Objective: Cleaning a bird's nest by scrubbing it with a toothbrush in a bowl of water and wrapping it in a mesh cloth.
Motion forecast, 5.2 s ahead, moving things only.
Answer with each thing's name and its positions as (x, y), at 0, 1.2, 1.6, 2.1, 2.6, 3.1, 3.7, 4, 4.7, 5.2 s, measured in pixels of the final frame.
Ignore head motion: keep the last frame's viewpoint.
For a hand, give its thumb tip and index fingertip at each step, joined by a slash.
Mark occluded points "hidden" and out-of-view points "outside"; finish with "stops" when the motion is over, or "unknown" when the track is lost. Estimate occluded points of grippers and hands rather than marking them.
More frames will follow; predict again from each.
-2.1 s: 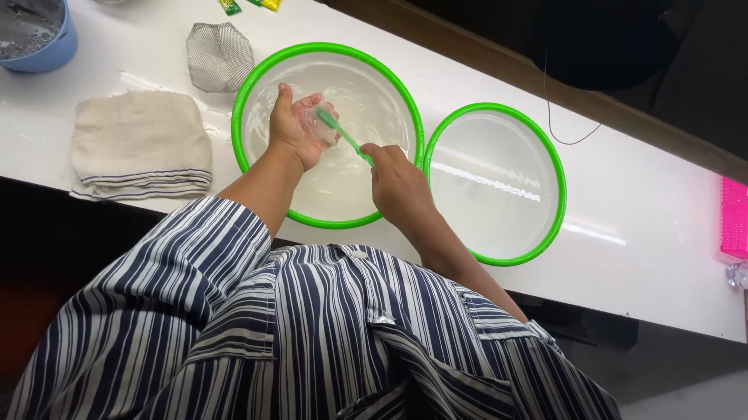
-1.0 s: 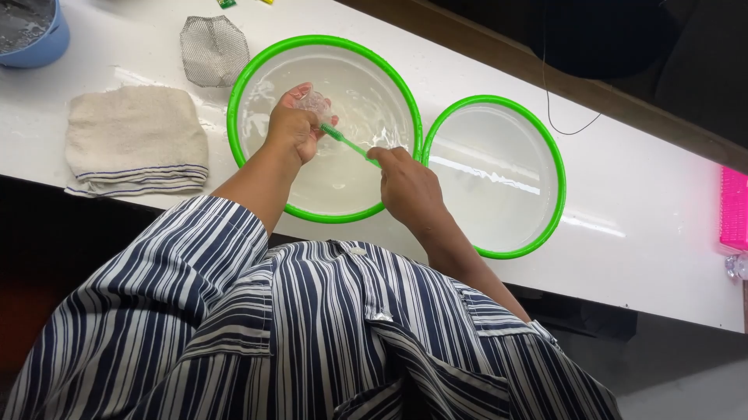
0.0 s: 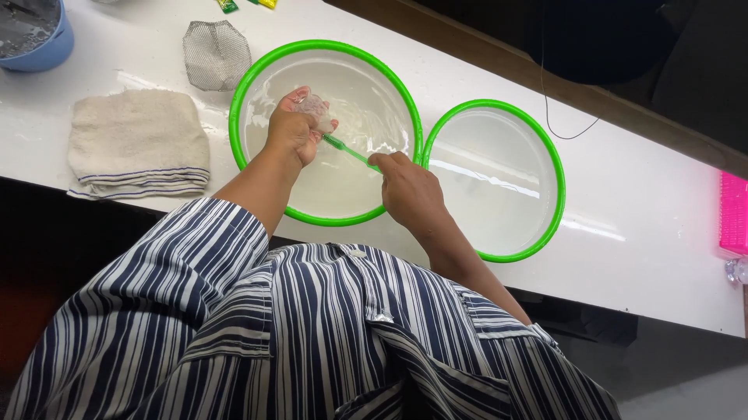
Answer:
green toothbrush: (356, 155) (338, 135) (339, 133) (349, 115) (351, 122) (541, 171) (529, 216) (513, 204) (505, 210) (507, 203)
white bird's nest: (316, 112) (318, 117) (319, 119) (322, 119) (321, 114) (341, 102) (473, 178) (482, 175) (479, 162) (477, 174)
left hand: (317, 123)/(305, 91) (271, 80)/(316, 91) (287, 92)/(319, 95) (322, 128)/(317, 101) (321, 126)/(318, 101) (347, 103)/(352, 98) (480, 172)/(478, 166) (483, 166)/(485, 160) (475, 160)/(481, 152) (475, 169)/(481, 159)
right hand: (392, 177)/(374, 161) (366, 161)/(352, 142) (368, 159)/(356, 139) (374, 152)/(362, 132) (379, 150)/(367, 133) (535, 209)/(542, 181) (526, 252)/(534, 231) (508, 243)/(511, 222) (508, 245)/(512, 223) (512, 236)/(516, 213)

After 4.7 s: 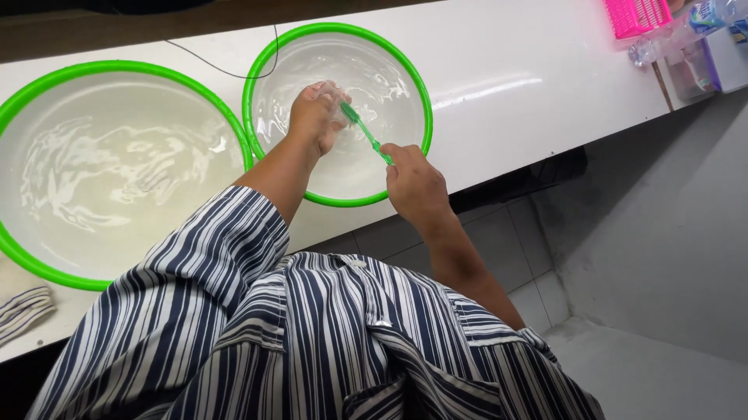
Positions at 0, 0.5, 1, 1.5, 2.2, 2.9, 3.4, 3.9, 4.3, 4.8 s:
green toothbrush: (372, 140) (370, 132) (371, 117) (368, 146) (442, 147) (439, 181) stops
white bird's nest: (334, 102) (341, 113) (345, 114) (335, 105) (345, 103) (138, 85) outside outside stops
cream cloth with dark stripes: (20, 299) (20, 299) (20, 299) (20, 299) (20, 299) (20, 299) (20, 299) outside outside outside
left hand: (330, 101)/(333, 89) (337, 110)/(339, 95) (335, 108)/(335, 94) (321, 85)/(336, 86) (338, 96)/(345, 93) (153, 67)/(152, 56) outside outside outside outside
right hand: (395, 172)/(385, 148) (394, 161)/(384, 136) (389, 150)/(379, 128) (392, 166)/(382, 144) (448, 179)/(446, 159) (452, 140)/(463, 124) (92, 278)/(64, 267) outside outside outside

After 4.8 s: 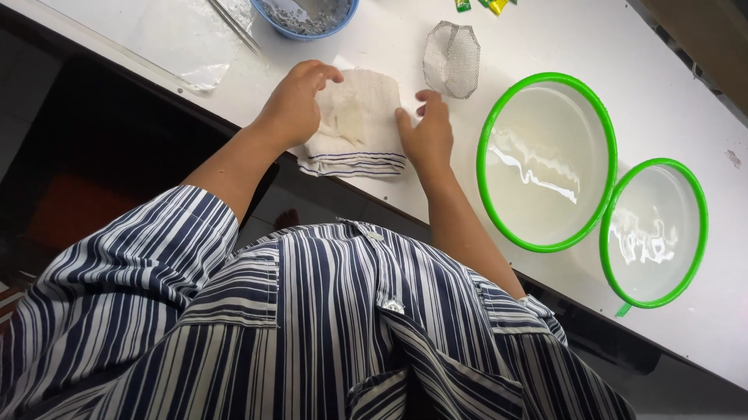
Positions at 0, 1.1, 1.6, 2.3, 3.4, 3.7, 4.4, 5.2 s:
white bird's nest: (349, 120) (330, 120) (349, 120) stops
cream cloth with dark stripes: (354, 121) (344, 127) (354, 123) (350, 122) (364, 125) (397, 107) (594, 181) (592, 212)
left hand: (302, 105)/(339, 87) (309, 109)/(304, 85) (318, 125)/(299, 99) (330, 134)/(309, 112) (367, 137)/(354, 126) (413, 109)/(396, 107) (571, 191)/(558, 191) (628, 187)/(621, 184)
right hand: (396, 113)/(409, 101) (343, 112)/(333, 104) (404, 105)/(414, 103) (388, 125)/(395, 103) (373, 127)/(369, 122) (395, 108)/(394, 99) (569, 117)/(592, 96) (581, 118)/(570, 110)

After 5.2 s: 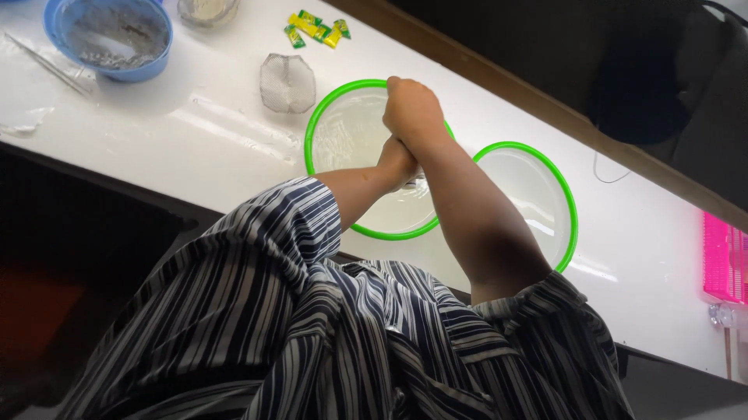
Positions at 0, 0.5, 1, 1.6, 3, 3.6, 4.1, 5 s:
white bird's nest: (200, 141) (200, 141) (200, 141) (200, 141) (269, 176) (300, 85) (281, 74) (131, 77)
cream cloth with dark stripes: (411, 177) (241, 108) (212, 141) (209, 148) (229, 163) stops
wire mesh nest holder: (288, 84) (288, 84) (288, 84) (288, 84) (298, 84) (216, 83) (223, 95) (93, 62)
left hand: (438, 149)/(436, 149) (250, 104)/(229, 102) (207, 150)/(208, 140) (179, 158)/(175, 154) (277, 85)/(265, 57) (182, 99)/(196, 65) (191, 109)/(209, 79) (62, 87)/(45, 61)
right hand: (408, 107)/(399, 103) (250, 54)/(263, 37) (221, 128)/(222, 125) (241, 161)/(241, 136) (291, 161)/(271, 149) (327, 55)/(300, 58) (299, 39)/(281, 40) (157, 81)/(159, 53)

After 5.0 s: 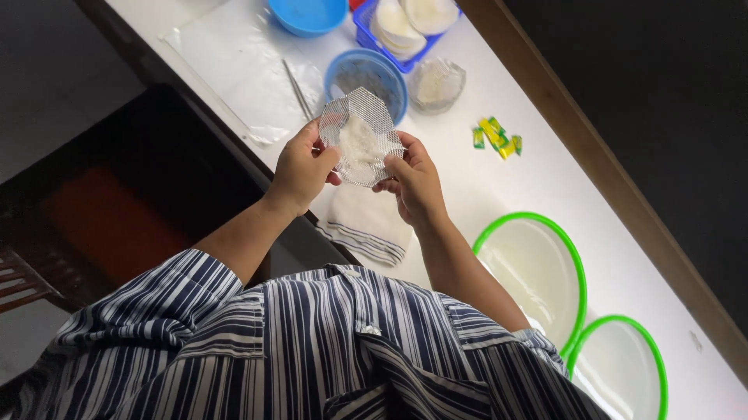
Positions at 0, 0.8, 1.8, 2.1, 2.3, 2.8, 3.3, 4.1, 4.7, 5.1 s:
white bird's nest: (360, 140) outside hidden hidden hidden hidden hidden hidden hidden hidden
wire mesh nest holder: (360, 136) outside hidden hidden hidden hidden hidden hidden hidden hidden
beige bird's nest: (434, 85) (434, 85) (434, 85) (434, 85) (433, 95) (456, 112) (404, 216) (371, 158) (462, 222) (515, 282)
wire mesh nest holder: (436, 87) (436, 87) (436, 87) (436, 87) (434, 97) (458, 115) (417, 211) (489, 159) (502, 192) (502, 192)
left hand: (333, 150)/(323, 119) (102, 113)/(96, 95) (248, 117)/(244, 85) (251, 132)/(245, 99) (250, 134)/(244, 101) (335, 143)/(356, 101) (398, 223)/(417, 219) (368, 135)/(394, 132) (488, 238)/(497, 224) (539, 303)/(540, 286)
right hand: (386, 159)/(393, 134) outside (478, 31)/(475, 35) (459, 82)/(455, 80) (464, 56)/(460, 53) (479, 103)/(478, 101) (442, 188)/(430, 182) (471, 181)/(481, 175) outside outside

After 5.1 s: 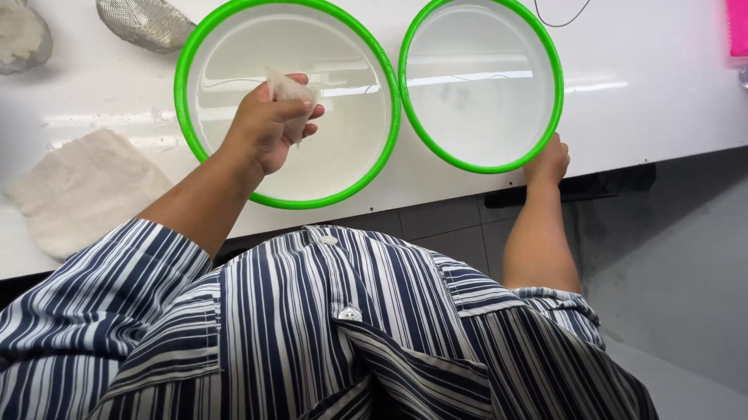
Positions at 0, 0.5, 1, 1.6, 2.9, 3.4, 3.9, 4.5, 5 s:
green toothbrush: (559, 142) (604, 98) (362, 117) (360, 119) (354, 102) (354, 109) (353, 108) (361, 89) (353, 108)
beige bird's nest: (292, 103) (300, 99) (302, 101) (304, 102) (305, 101) (309, 105) (304, 103) (309, 102) (303, 103)
left hand: (308, 105)/(302, 82) (315, 122)/(310, 95) (319, 119)/(313, 94) (315, 120)/(317, 95) (316, 117)/(316, 104) stops
right hand: (533, 143)/(539, 143) (589, 134)/(595, 122) (398, 125)/(379, 111) (394, 125)/(374, 114) (387, 116)/(365, 105) (391, 114)/(367, 103) (387, 117)/(363, 106) (393, 107)/(368, 94) (389, 110)/(366, 100)

